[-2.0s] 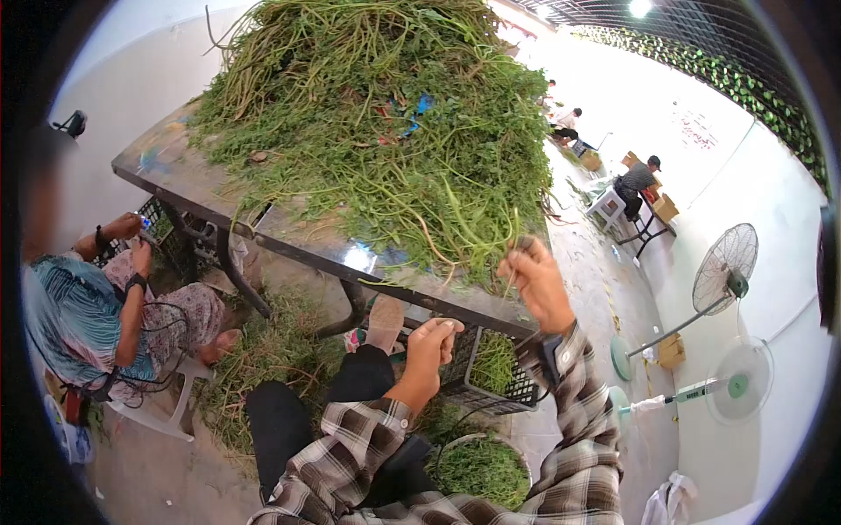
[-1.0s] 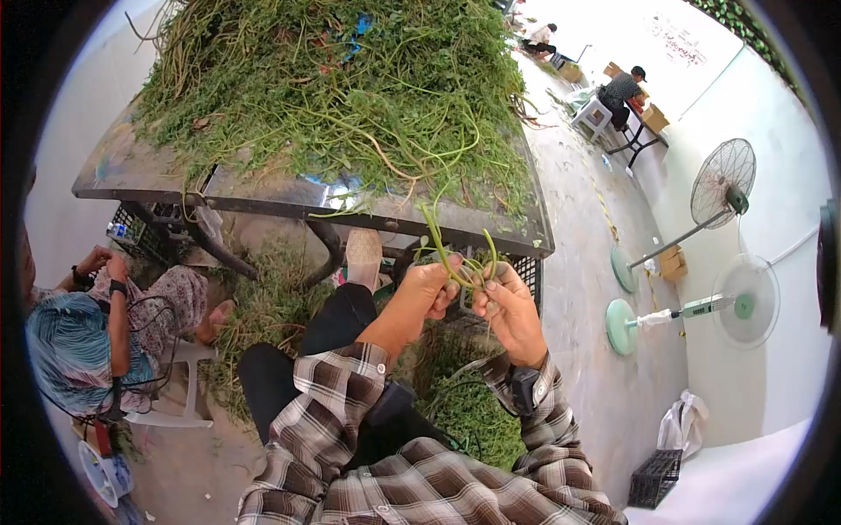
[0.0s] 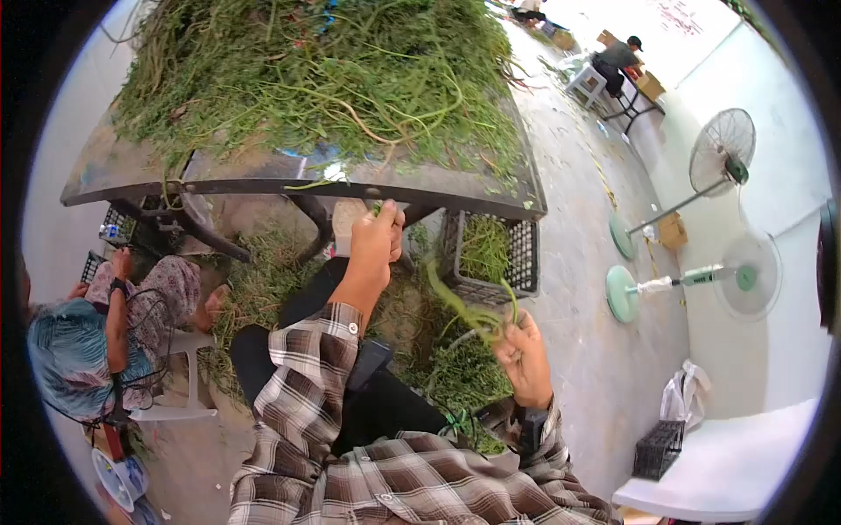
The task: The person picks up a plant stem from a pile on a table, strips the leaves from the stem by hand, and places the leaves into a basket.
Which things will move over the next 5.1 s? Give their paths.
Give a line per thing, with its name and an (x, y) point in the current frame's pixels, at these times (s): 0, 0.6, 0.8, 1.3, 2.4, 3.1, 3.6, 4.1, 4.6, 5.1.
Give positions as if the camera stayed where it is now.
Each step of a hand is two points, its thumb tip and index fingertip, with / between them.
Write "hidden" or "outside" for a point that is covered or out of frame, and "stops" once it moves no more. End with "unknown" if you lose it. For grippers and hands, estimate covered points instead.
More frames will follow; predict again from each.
thin green branched stem: (476, 319) (479, 280) (468, 270) (454, 295) (463, 281) (460, 278) (463, 281) (461, 273) (460, 248) (469, 260)
left hand: (391, 203)/(400, 220) (475, 294)/(473, 286) (471, 279)/(470, 281) (428, 228)/(431, 243) (431, 224)/(436, 228) (457, 267)/(450, 286) (455, 260)/(455, 275) (447, 251)/(449, 263) (468, 274)/(465, 280) (447, 258)/(457, 263)
right hand: (509, 327)/(512, 321) (505, 285)/(505, 275) (489, 282)/(487, 273) (487, 296)/(486, 286) (491, 291)/(488, 281) (488, 282)/(487, 273) (492, 278)/(484, 265) (498, 276)/(492, 262) (466, 275)/(474, 255) (500, 272)/(511, 253)

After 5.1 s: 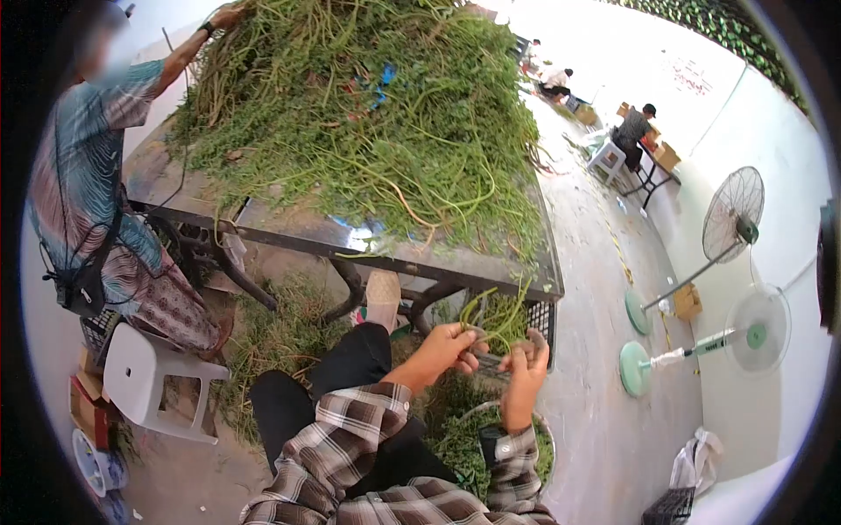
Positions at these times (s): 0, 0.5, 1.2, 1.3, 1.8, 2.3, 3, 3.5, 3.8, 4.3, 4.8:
thin green branched stem: (493, 335) (500, 340) (504, 353) (504, 353) (487, 331) (489, 340) (477, 325) (485, 343) (501, 359) (496, 353) (481, 372)
left hand: (473, 332)/(482, 337) (483, 359)/(485, 359) (485, 348)/(479, 360) (489, 347)/(483, 360) (490, 356)/(484, 372) (480, 342)/(482, 354) (471, 332)/(472, 343) (489, 361)/(485, 375) (488, 348)/(485, 362) (482, 362)/(470, 363) (485, 379)/(473, 376)
right hand: (519, 347)/(529, 331) (527, 342)/(522, 345) (534, 345)/(524, 348) (534, 344)/(524, 348) (490, 338)/(479, 342) (516, 331)/(507, 336) (517, 339)/(508, 344) (532, 343)/(527, 348) (541, 342)/(531, 348) (515, 334)/(509, 337) (473, 363)/(467, 368)

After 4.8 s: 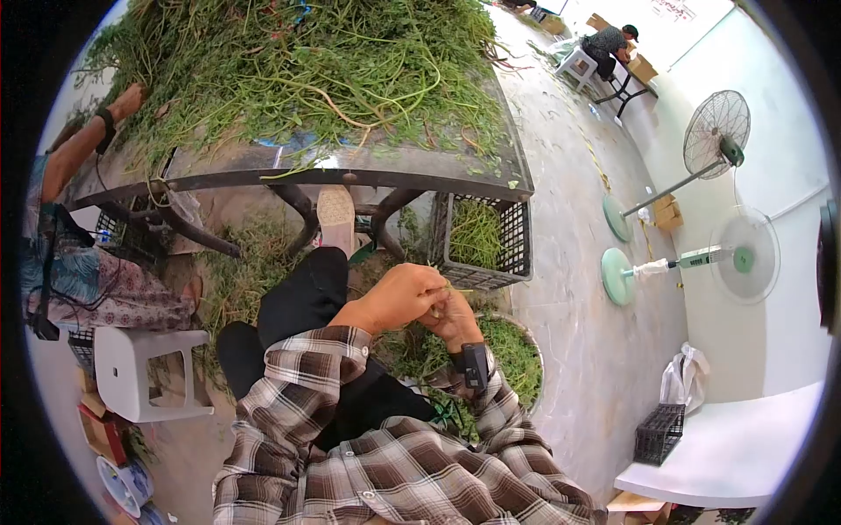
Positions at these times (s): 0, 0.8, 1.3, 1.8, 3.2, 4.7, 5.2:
thin green branched stem: (444, 287) (429, 265) (458, 271) (461, 273) hidden hidden hidden
leafy stem with pale pinkish base: (338, 112) (338, 112) (338, 112) (338, 112) (338, 112) (354, 186) (370, 186)
long green branch: hidden hidden hidden hidden hidden (423, 155) (464, 122)
left hand: (447, 296)/(434, 293) (417, 251)/(408, 261) (437, 271)/(433, 273) (438, 260)/(432, 278) (428, 278)/(423, 276) (386, 205)/(398, 204) (377, 198)/(392, 196)
right hand: (435, 277)/(430, 283) (435, 279)/(439, 278) (483, 268)/(477, 281) (482, 271)/(479, 284) (411, 151)/(401, 121) (434, 230)/(423, 204) (484, 119)/(470, 114)

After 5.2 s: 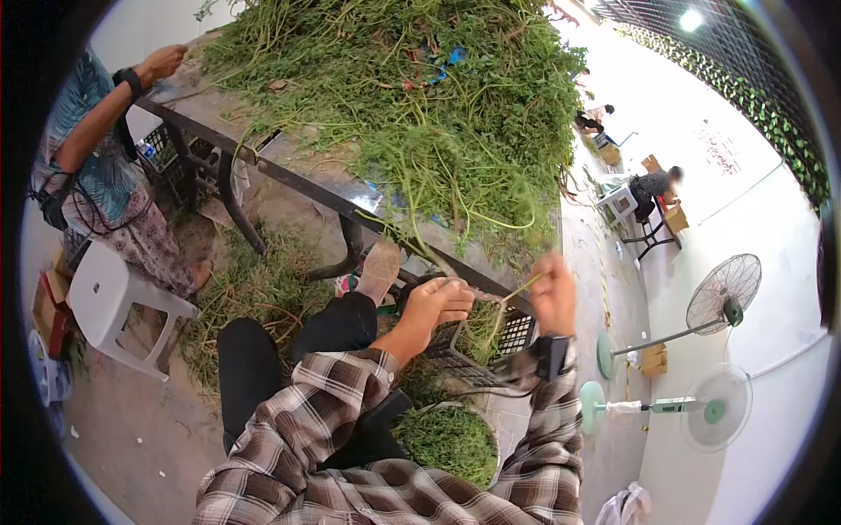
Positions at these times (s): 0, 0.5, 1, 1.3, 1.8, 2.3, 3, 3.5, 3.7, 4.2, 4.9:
leafy stem with pale pinkish base: (444, 268) (467, 263) (434, 268) (435, 262) (406, 295) (403, 302) (409, 293) (410, 289) (417, 298) (406, 279) (408, 291)
long green branch: (540, 249) (580, 224) (538, 227) (533, 238) (463, 251) (498, 272) (526, 292) (514, 274) (529, 272) (516, 268) (505, 270)
small bunch of green leaves: hidden hidden hidden hidden hidden hidden (585, 246) (646, 287) (586, 337) (486, 434) hidden
left hand: (454, 284)/(463, 286) (454, 280)/(460, 282) (447, 285)/(440, 281) (451, 288)/(439, 255) (465, 306)/(463, 304) (473, 323)/(469, 321) (486, 325)/(477, 328) (472, 319)/(463, 323) (485, 324)/(479, 324) (481, 319)/(473, 326) (475, 323)/(472, 324)
right hand: (556, 254)/(546, 244) (570, 248)/(562, 239) (529, 276)/(517, 276) (514, 289)/(505, 290) (462, 320)/(456, 327) (479, 307)/(475, 307) (569, 250)/(568, 258) (633, 289)/(630, 295) (574, 342)/(571, 348) (479, 439)/(477, 444) (486, 354)/(478, 341)

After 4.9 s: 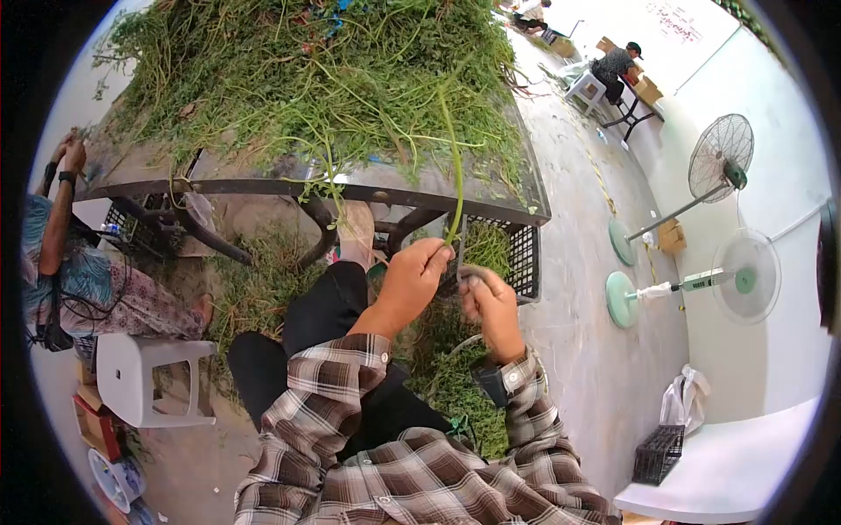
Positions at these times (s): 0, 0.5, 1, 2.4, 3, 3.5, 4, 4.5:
long green branch: (459, 184) (482, 180) (479, 187) (479, 283) (539, 241) (490, 186) (477, 182) (473, 187)
left hand: (446, 251)/(445, 253) (450, 257)/(447, 260) (448, 255)/(445, 259) (416, 236)/(421, 242) (441, 248)/(442, 255) (431, 257)/(431, 259) (444, 262)/(440, 262) (440, 259)/(439, 267)
right hand: (473, 280)/(462, 269) (466, 227)/(464, 243) (465, 242)/(461, 252) (492, 280)/(481, 281) (533, 244)/(518, 242) (446, 242)/(436, 239) (476, 230)/(461, 244) (482, 229)/(470, 244)

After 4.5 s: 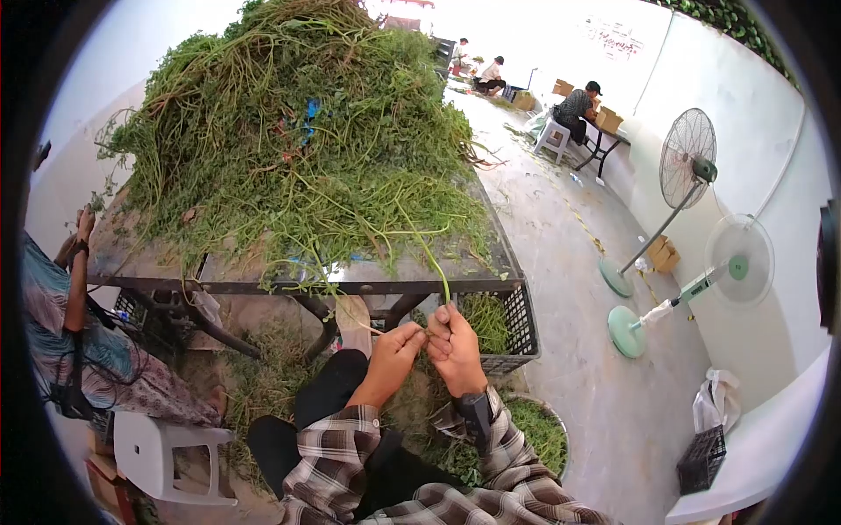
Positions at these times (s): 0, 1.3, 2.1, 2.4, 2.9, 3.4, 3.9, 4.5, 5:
leafy stem with pale pinkish base: (363, 324) (358, 330) (360, 328) (356, 327) (352, 332) (312, 317) (246, 216) (282, 407) (283, 404)
long green branch: (439, 269) (407, 263) (549, 263) (565, 267) hidden hidden hidden hidden hidden
left hand: (421, 335)/(422, 342) (421, 340)/(422, 337) (413, 325)/(417, 337) (417, 328)/(421, 338) (413, 327)/(418, 332) (363, 355)/(372, 346) (265, 407)/(262, 379) (274, 404)/(287, 391) (287, 407)/(288, 396)
right hand: (453, 303)/(444, 318) (423, 308)/(423, 320) (528, 294)/(510, 303) (552, 289)/(544, 295) (447, 321)/(434, 330) (333, 328)/(329, 333) (257, 238)/(236, 211) (306, 430)/(289, 418) (309, 398)/(311, 391)

